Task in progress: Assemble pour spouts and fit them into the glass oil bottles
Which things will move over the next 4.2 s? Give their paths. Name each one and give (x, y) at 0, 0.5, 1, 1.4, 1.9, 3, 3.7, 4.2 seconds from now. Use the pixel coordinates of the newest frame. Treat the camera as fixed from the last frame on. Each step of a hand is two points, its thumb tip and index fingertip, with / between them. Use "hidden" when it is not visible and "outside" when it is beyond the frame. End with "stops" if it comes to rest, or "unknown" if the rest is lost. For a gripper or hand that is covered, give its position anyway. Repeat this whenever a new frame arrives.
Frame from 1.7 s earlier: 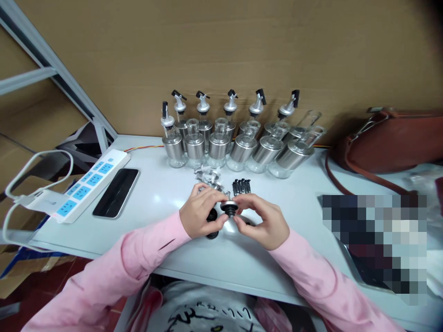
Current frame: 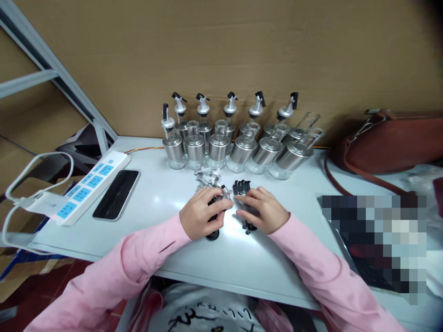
silver pour spout with black stopper: (223, 200) (218, 205) (220, 205) (222, 209) (223, 209) (224, 208) (224, 213) (225, 216)
black spout lever: hidden (241, 202) (236, 207) (241, 193) (237, 194) (237, 200) (236, 205) (237, 209)
left hand: (221, 210)/(233, 206) (217, 213)/(229, 198) (218, 212)/(231, 190) (219, 216)/(232, 185) (220, 216)/(232, 185) (220, 214)/(237, 190) (219, 220)/(237, 197) (219, 223)/(237, 200)
right hand: (237, 210)/(234, 199) (247, 207)/(247, 207) (245, 210)/(244, 211) (249, 198)/(250, 200) (248, 203)/(246, 207) (242, 213)/(238, 219) (239, 212)/(229, 208) (243, 220)/(231, 213)

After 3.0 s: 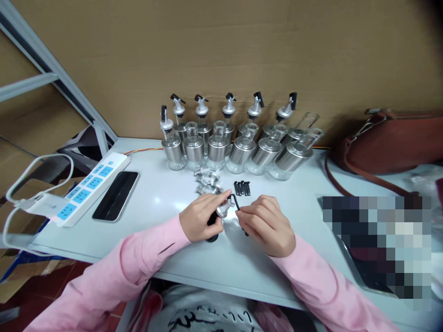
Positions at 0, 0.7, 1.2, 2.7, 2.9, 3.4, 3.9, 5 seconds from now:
silver pour spout with black stopper: (222, 209) (222, 214) (223, 217) (222, 219) (222, 218) (223, 222) (223, 219) (227, 223)
black spout lever: (235, 201) (235, 207) (235, 211) (234, 211) (233, 208) (235, 210) (237, 213) (238, 217)
left hand: (219, 216)/(235, 191) (218, 222)/(236, 198) (217, 224)/(235, 201) (219, 226)/(234, 201) (219, 225)/(233, 201) (221, 229)/(238, 203) (218, 228)/(238, 201) (220, 228)/(241, 205)
right hand: (241, 215)/(237, 221) (238, 214)/(228, 210) (241, 222)/(230, 214) (236, 222)/(225, 216) (235, 220)/(224, 215) (236, 226)/(231, 219) (241, 223)/(225, 218) (241, 227)/(229, 215)

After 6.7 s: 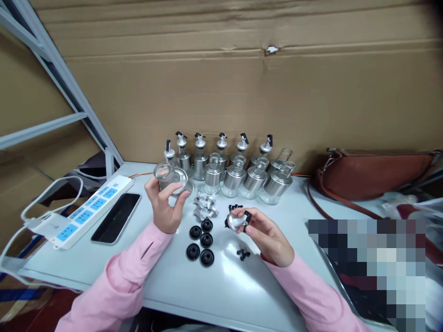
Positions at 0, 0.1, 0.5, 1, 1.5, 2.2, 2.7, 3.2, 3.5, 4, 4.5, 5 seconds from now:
silver pour spout with black stopper: (236, 222) (237, 220) (248, 217) (244, 216) (239, 218) (236, 219) (233, 216) (194, 156) (193, 149) (192, 153) stops
black spout lever: (247, 219) (249, 217) (263, 212) (259, 213) (254, 214) (253, 218) (249, 216) (201, 146) (193, 140) (192, 145) stops
glass oil bottle with steel sleeve: (176, 181) (174, 183) (199, 208) (196, 216) (196, 215) (197, 216) (197, 214) (187, 177) (194, 170) (194, 175) stops
left hand: (184, 190)/(182, 182) (184, 195)/(181, 188) (209, 221)/(214, 211) (214, 232)/(223, 218) (214, 231)/(223, 219) (215, 233)/(223, 219) (213, 229)/(223, 217) (198, 183)/(185, 160) (202, 171)/(187, 147) (198, 174)/(190, 150) (181, 187)/(163, 166) (184, 189)/(170, 170)
right hand: (247, 227)/(239, 216) (250, 224)/(240, 214) (265, 217)/(254, 211) (259, 220)/(251, 212) (255, 222)/(251, 206) (251, 226)/(250, 209) (247, 229)/(247, 206) (255, 226)/(256, 204) (254, 228)/(255, 203) (254, 226)/(256, 200) (257, 221)/(257, 200) (259, 216)/(257, 199)

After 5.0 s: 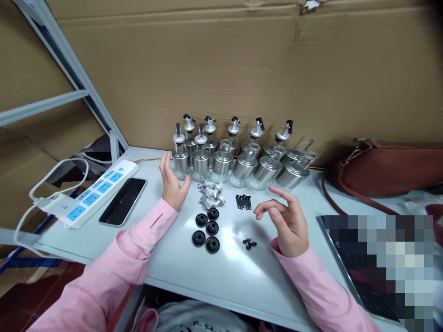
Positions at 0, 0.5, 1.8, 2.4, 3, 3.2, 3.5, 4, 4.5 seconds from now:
silver pour spout: (217, 201) (217, 200) (234, 210) (241, 213) (235, 224) stops
left hand: (190, 176)/(177, 156) (217, 201)/(223, 195) (229, 216)/(223, 218) (234, 236)/(223, 214) (237, 247)/(227, 220) (238, 247)/(228, 221) (236, 242)/(229, 222) (237, 252)/(226, 225) (237, 245)/(227, 224)
right hand: (272, 208)/(271, 190) (272, 208)/(268, 193) (238, 223)/(241, 219) (250, 212)/(247, 210) (242, 218)/(240, 216) (242, 218)/(240, 216) (243, 219)/(240, 216) (239, 221)/(238, 219) (241, 221)/(239, 220)

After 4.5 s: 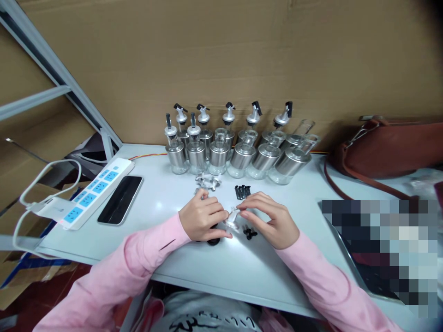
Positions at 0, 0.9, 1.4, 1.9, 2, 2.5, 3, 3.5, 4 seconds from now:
left hand: (237, 238)/(226, 217) (234, 233)/(227, 216) (233, 234)/(225, 218) (231, 231)/(225, 219) (231, 231)/(224, 218) (231, 232)/(224, 220) (230, 232)/(224, 220) stops
right hand: (240, 212)/(238, 211) (241, 223)/(242, 226) (243, 216)/(243, 207) (245, 208)/(238, 207) (242, 211)/(239, 208) (241, 213)/(239, 211) (241, 215)/(244, 205) (240, 217)/(239, 212) (251, 207)/(238, 193)

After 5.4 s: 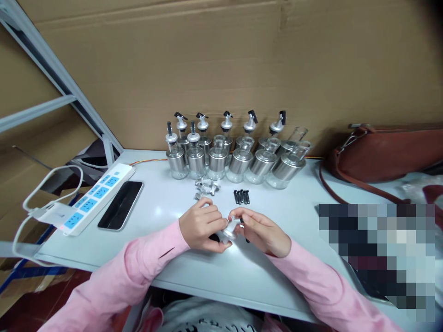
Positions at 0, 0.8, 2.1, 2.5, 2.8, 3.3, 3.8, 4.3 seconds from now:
silver pour spout: (230, 230) (229, 224) (240, 213) (241, 213) (239, 214) (240, 215) (242, 213) (244, 213)
small black spout plug: (241, 219) (239, 213) (252, 204) (253, 204) (251, 205) (252, 206) (253, 203) (254, 201)
black round stopper: hidden hidden (213, 225) (220, 210) (225, 208) (226, 213) (229, 212) (231, 214)
left hand: (231, 238)/(226, 226) (233, 235)/(223, 224) (207, 228)/(216, 225) (214, 215)/(220, 208) (217, 215)/(221, 209) (222, 220)/(222, 214) (225, 217)/(233, 218) (223, 217)/(229, 218)
right hand: (243, 216)/(232, 219) (231, 233)/(234, 225) (241, 218)/(241, 217) (243, 218)/(236, 209) (242, 221)/(232, 209) (243, 222)/(234, 212) (247, 214)/(237, 213) (252, 213)/(242, 212)

